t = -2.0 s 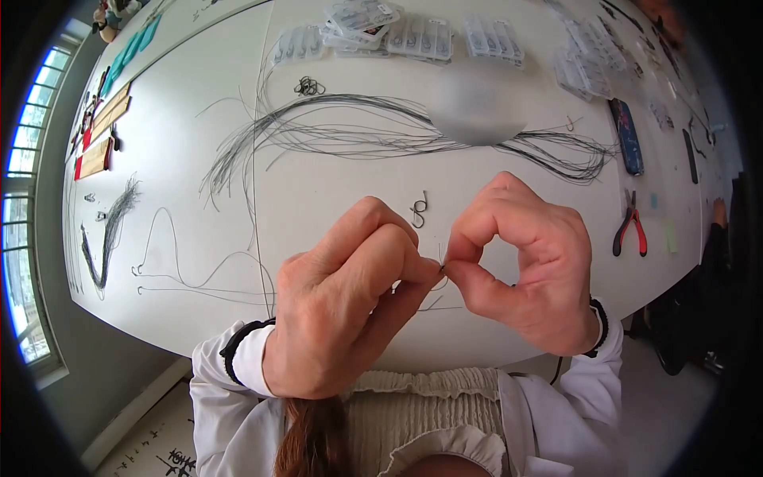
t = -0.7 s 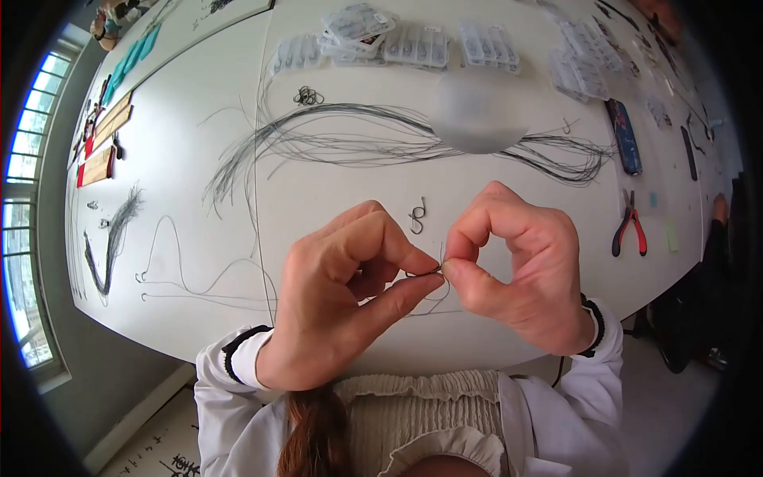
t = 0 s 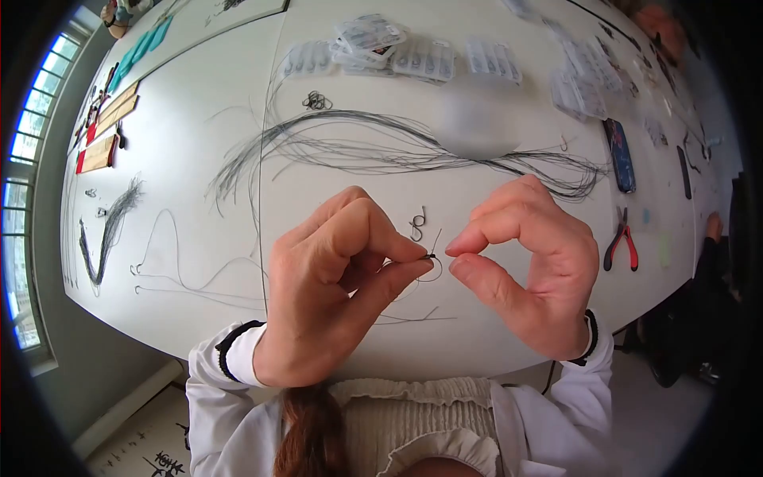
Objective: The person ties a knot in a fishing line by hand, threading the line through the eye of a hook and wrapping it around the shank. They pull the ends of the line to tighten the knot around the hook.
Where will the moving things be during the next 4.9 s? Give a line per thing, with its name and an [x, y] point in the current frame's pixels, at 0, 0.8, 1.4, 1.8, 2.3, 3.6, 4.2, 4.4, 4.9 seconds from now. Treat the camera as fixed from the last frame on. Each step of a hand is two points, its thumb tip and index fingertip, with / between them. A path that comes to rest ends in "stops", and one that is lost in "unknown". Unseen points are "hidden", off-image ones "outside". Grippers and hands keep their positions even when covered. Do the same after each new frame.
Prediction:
small black fishing hook: [426, 256] [435, 274] [420, 264] [425, 269] [422, 270] [428, 258] [429, 278] [427, 278] [434, 272]
thin dark fishing line strand: [436, 275] [448, 293] [438, 292] [440, 297] [441, 299] [429, 288] [437, 293] [425, 306] [422, 316]
left hand: [410, 270]/[399, 265] [422, 289]/[416, 279] [424, 274]/[406, 266] [422, 284]/[407, 275] [432, 294]/[411, 283] [408, 269]/[395, 268] [432, 302]/[411, 286] [431, 293]/[406, 285] [413, 279]/[410, 266]
right hand: [467, 264]/[469, 246] [464, 271]/[469, 272] [467, 268]/[469, 245] [458, 263]/[453, 258] [450, 261]/[454, 249] [464, 279]/[470, 246] [466, 272]/[474, 268] [457, 277]/[467, 270] [452, 277]/[446, 261]

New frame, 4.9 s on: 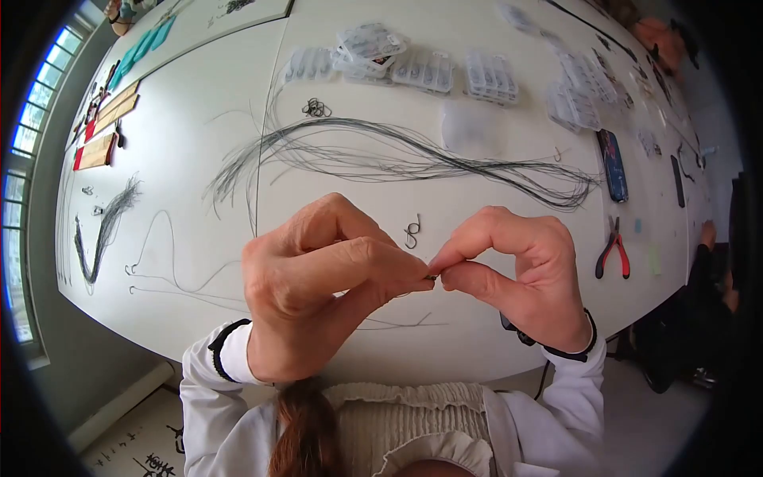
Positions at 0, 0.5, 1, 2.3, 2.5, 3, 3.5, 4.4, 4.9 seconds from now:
small black fishing hook: [429, 278] [379, 200] [305, 126] hidden hidden [483, 275] [470, 252] [462, 229] hidden
thin dark fishing line strand: [417, 320] [373, 261] [330, 267] [302, 306] [316, 301] [549, 294] [484, 257] [482, 223] [489, 272]
left hand: [409, 284]/[406, 272] [383, 215]/[364, 220] [291, 127]/[296, 134] [356, 134]/[351, 139] [400, 145]/[390, 148] [466, 277]/[445, 284] [453, 265]/[448, 249] [455, 240]/[429, 242] [470, 274]/[450, 276]
right hand: [446, 282]/[441, 267] [428, 273]/[433, 228] [368, 389]/[362, 380] [315, 436]/[262, 410] [318, 412]/[269, 387] [538, 344]/[598, 291] [509, 259]/[515, 250] [518, 221]/[519, 208] [549, 224]/[526, 241]

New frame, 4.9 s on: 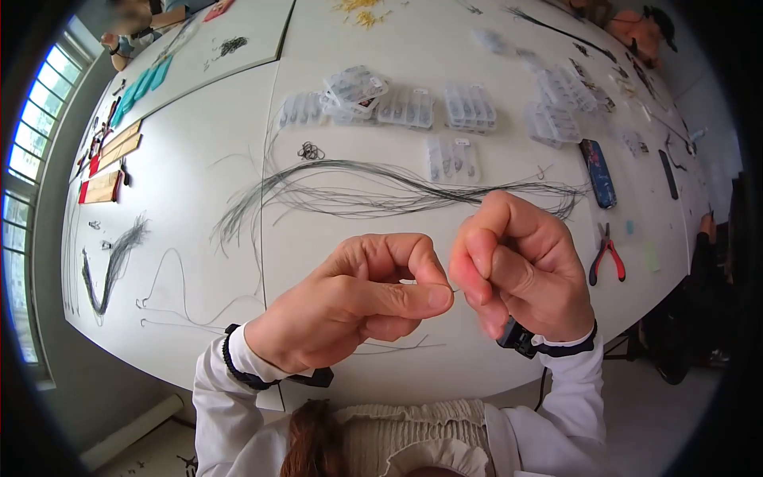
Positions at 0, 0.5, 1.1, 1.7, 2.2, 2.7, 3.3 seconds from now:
thin dark fishing line strand: [457, 290] [519, 238] [464, 245] [505, 217] [471, 250] [471, 270] [484, 267]
left hand: [443, 293]/[427, 296] [438, 277]/[419, 284] [427, 267]/[415, 271] [433, 270]/[420, 276] [443, 297]/[429, 282] [451, 314]/[433, 276] [413, 286]/[415, 262]
right hand: [502, 246]/[486, 261] [664, 133]/[661, 120] [460, 263]/[461, 213] [596, 121]/[602, 132] [499, 286]/[471, 226] [474, 279]/[476, 282] [469, 290]/[473, 260]

